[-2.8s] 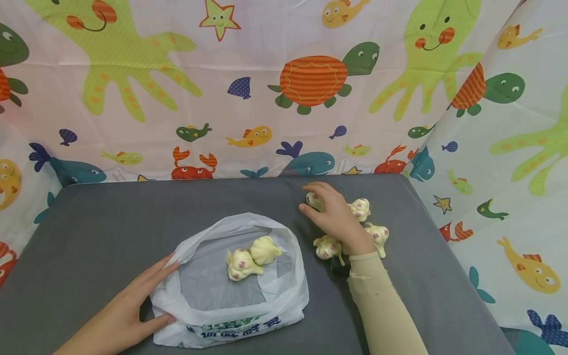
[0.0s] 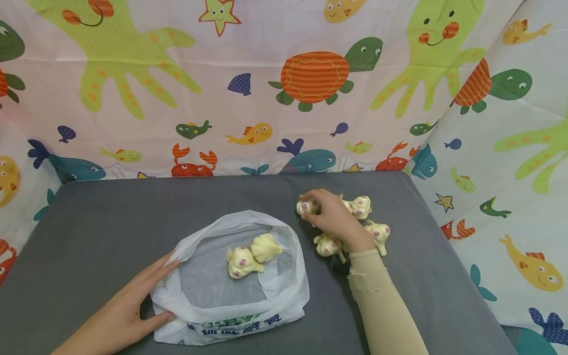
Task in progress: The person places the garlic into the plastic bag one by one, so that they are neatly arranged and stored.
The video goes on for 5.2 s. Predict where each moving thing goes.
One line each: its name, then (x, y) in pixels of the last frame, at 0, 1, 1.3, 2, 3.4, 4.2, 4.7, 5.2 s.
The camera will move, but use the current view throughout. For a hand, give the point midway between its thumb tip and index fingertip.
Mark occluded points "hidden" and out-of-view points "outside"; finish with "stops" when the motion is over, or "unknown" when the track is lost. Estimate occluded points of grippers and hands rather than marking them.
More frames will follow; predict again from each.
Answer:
garlic bulb with purple marks: (307, 207) (308, 208) (308, 207) (309, 204) (302, 207) (298, 209) (296, 210) (294, 211)
right hand: (304, 208) (304, 208) (305, 208) (305, 204) (299, 207) (295, 209) (294, 211) (291, 212)

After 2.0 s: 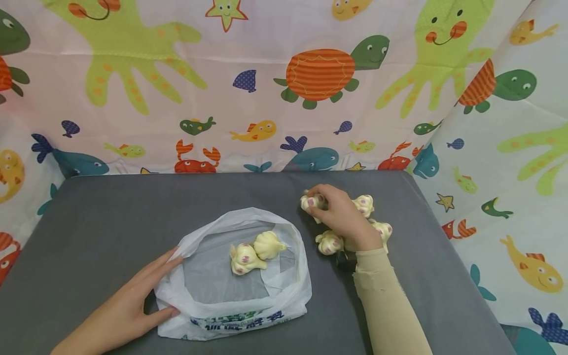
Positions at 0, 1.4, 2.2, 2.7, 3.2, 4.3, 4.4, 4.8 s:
garlic bulb with purple marks: (312, 202) (305, 205) (302, 207) (299, 208) (297, 209) (289, 215) stops
right hand: (309, 203) (302, 205) (299, 207) (297, 209) (295, 210) (286, 217) stops

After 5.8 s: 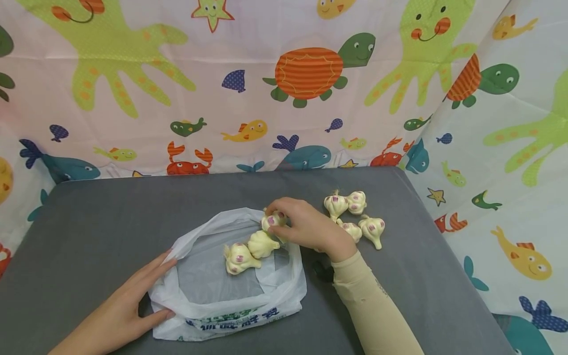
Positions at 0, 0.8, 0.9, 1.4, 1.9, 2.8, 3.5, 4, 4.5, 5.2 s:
garlic bulb with purple marks: (273, 223) (270, 226) (269, 226) (267, 228) (266, 228) (261, 235) stops
pale yellow garlic bulb: (261, 245) (258, 248) (258, 248) (257, 250) (256, 252) (254, 260) stops
garlic bulb with purple marks: (238, 258) (235, 263) (235, 263) (234, 264) (233, 267) (226, 272) stops
right hand: (271, 224) (267, 227) (267, 227) (265, 228) (264, 230) (258, 237) stops

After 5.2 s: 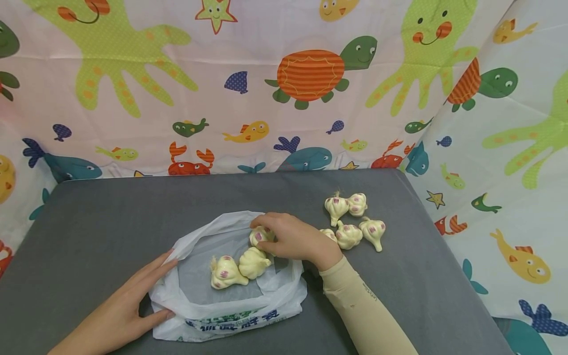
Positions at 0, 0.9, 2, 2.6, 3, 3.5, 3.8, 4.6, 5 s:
right hand: (257, 236) (257, 235) (263, 228) (267, 224) (268, 222) (270, 220) (277, 215) (287, 208) (293, 204)

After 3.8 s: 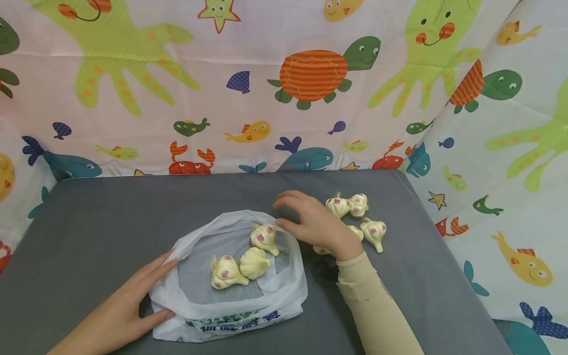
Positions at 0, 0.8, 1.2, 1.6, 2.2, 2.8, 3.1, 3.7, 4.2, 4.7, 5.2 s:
right hand: (278, 216) (288, 208) (294, 205) (301, 201) (308, 197) (316, 196) (319, 197) (325, 198) (328, 201) stops

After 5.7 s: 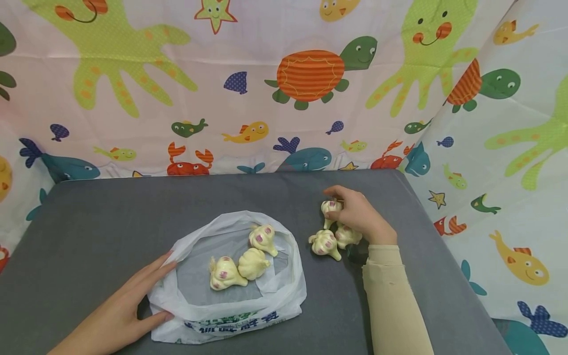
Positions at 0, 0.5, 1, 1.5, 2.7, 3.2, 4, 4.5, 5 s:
garlic bulb with purple marks: (332, 210) (332, 209) (332, 207) (330, 205) (328, 204) (327, 204) (318, 206) (315, 207) (313, 208)
right hand: (326, 204) (326, 203) (326, 201) (324, 202) (322, 201) (320, 201) (312, 204) (310, 205) (307, 205)

